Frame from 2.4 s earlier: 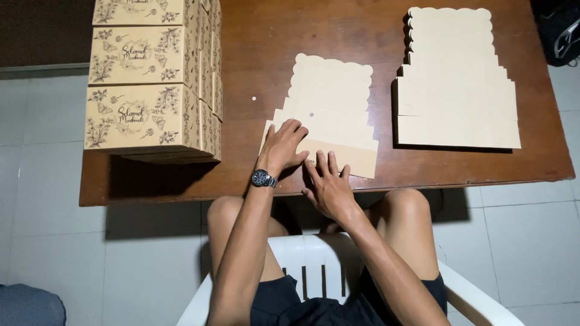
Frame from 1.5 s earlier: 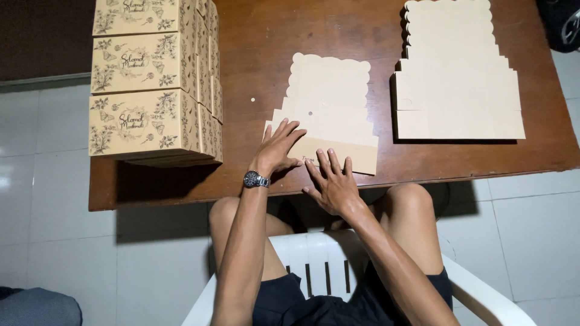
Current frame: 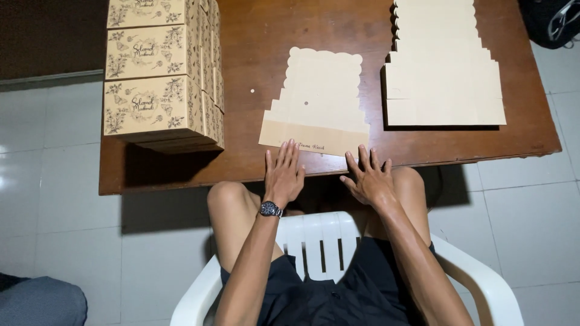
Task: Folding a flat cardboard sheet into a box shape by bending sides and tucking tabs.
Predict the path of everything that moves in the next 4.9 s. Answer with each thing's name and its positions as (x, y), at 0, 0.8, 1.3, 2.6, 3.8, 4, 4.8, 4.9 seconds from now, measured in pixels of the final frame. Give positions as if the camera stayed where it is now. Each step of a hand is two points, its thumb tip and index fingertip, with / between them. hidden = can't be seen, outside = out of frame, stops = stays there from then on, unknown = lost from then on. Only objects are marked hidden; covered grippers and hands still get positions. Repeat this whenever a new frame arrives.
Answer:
scalloped cardboard box blank: (319, 102) (314, 101) (314, 102) (321, 123) (315, 123) stops
left hand: (304, 167)/(297, 145) (308, 162)/(299, 128) (304, 161)/(297, 131) (312, 152)/(313, 131) (310, 152)/(307, 132) (309, 152)/(308, 132) (337, 168)/(336, 145) (338, 172)/(335, 150)
right hand: (341, 177)/(348, 155) (337, 156)/(346, 129) (331, 150)/(327, 133) (333, 139)/(330, 125) (310, 175)/(310, 150) (308, 178)/(310, 151) (327, 183)/(342, 152) (328, 182)/(343, 151)

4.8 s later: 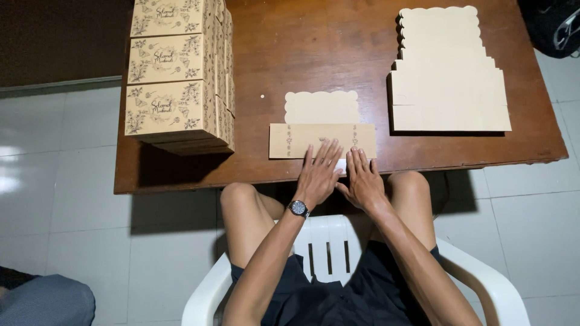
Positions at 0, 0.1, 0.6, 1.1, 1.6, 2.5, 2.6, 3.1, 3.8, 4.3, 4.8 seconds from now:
scalloped cardboard box blank: (323, 126) (323, 125) (322, 127) (317, 126) (317, 128) (322, 136) (321, 137) (321, 146) stops
left hand: (344, 170)/(343, 148) (344, 174)/(341, 153) (294, 163)/(283, 146) (296, 166)/(279, 140) (285, 158)/(269, 140) (269, 147)/(264, 143) (268, 145)/(264, 139) (277, 145)/(275, 138) (319, 181)/(317, 160) stops
right hand: (334, 185)/(348, 155) (335, 184)/(349, 154) (333, 184)/(348, 154) (324, 168)/(332, 143) (326, 162)/(325, 145) (326, 165)/(323, 152) (325, 167)/(323, 155) (323, 176)/(326, 165) (332, 138)/(331, 107) (329, 125)/(328, 115) (327, 124)/(322, 115)

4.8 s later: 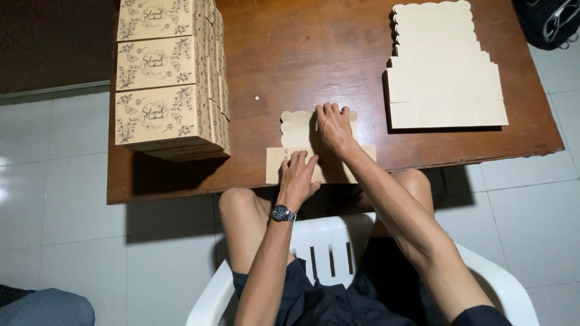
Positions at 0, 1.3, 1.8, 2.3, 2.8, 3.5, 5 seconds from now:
left hand: (318, 183)/(316, 159) (332, 141)/(322, 123) (315, 143)/(305, 126) (307, 142)/(287, 125) (329, 179)/(322, 143) (331, 196)/(333, 178) (332, 175)/(320, 157)
right hand: (325, 123)/(320, 114) (309, 156)/(311, 127) (312, 147)/(323, 126) (327, 143)/(351, 122) (332, 128)/(333, 109) (334, 107)/(338, 96) (332, 152)/(330, 145)

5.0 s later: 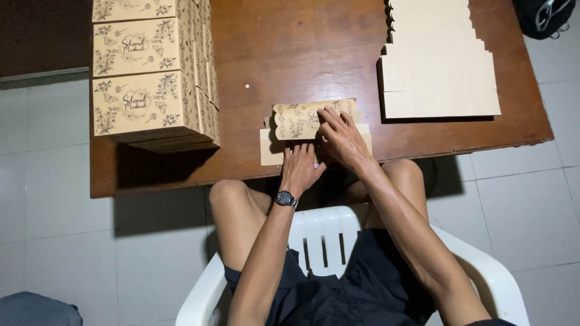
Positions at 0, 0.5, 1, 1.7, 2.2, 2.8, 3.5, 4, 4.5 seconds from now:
left hand: (324, 164)/(312, 146) (317, 165)/(310, 151) (316, 129)/(307, 110) (313, 134)/(307, 112) (308, 134)/(305, 110) (310, 132)/(303, 109) (346, 129)/(335, 108) (309, 123)/(299, 106) (289, 153)/(269, 119)
right hand: (325, 142)/(323, 134) (315, 140)/(320, 134) (314, 138)/(317, 132) (316, 140)/(313, 124) (294, 128)/(301, 106) (298, 126)/(307, 105) (330, 127)/(337, 103) (329, 125)/(337, 103) (317, 137)/(331, 105)

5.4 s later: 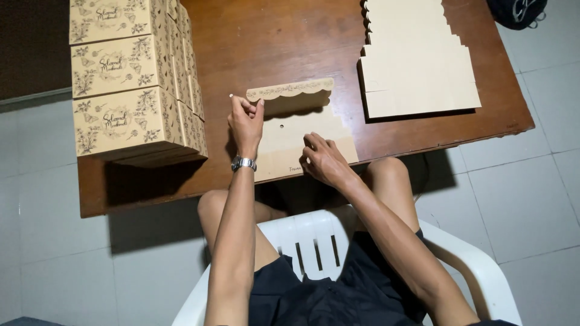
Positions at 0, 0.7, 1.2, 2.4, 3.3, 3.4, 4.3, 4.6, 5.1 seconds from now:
scalloped cardboard box blank: (295, 132) (297, 122) (294, 103) (290, 98) stops
left hand: (262, 103)/(249, 108) (280, 98)/(277, 81) (270, 136)/(267, 128) (277, 161)/(273, 143) (287, 154)/(271, 137) stops
right hand: (304, 164)/(308, 159) (308, 166)/(301, 147) (312, 154)/(311, 153) (289, 167)/(288, 145) stops

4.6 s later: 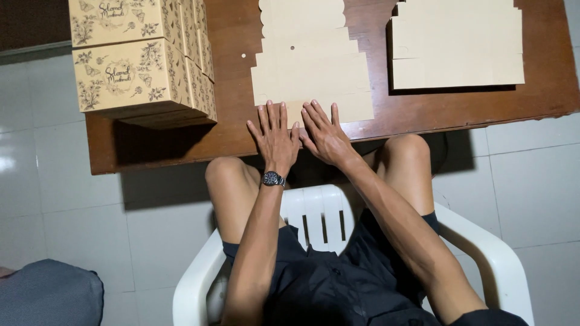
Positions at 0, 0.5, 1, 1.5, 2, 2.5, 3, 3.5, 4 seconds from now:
left hand: (298, 124)/(283, 103) (298, 123)/(282, 104) (324, 130)/(320, 104) (332, 134)/(331, 113) (322, 133)/(331, 106) (329, 129)/(326, 112) stops
right hand: (298, 136)/(301, 110) (301, 138)/(300, 112) (355, 116)/(370, 107) (362, 101)/(361, 94) (333, 135)/(328, 115) (340, 131)/(343, 109) (335, 130)/(338, 111) (329, 120)/(337, 100) (332, 124)/(338, 106)

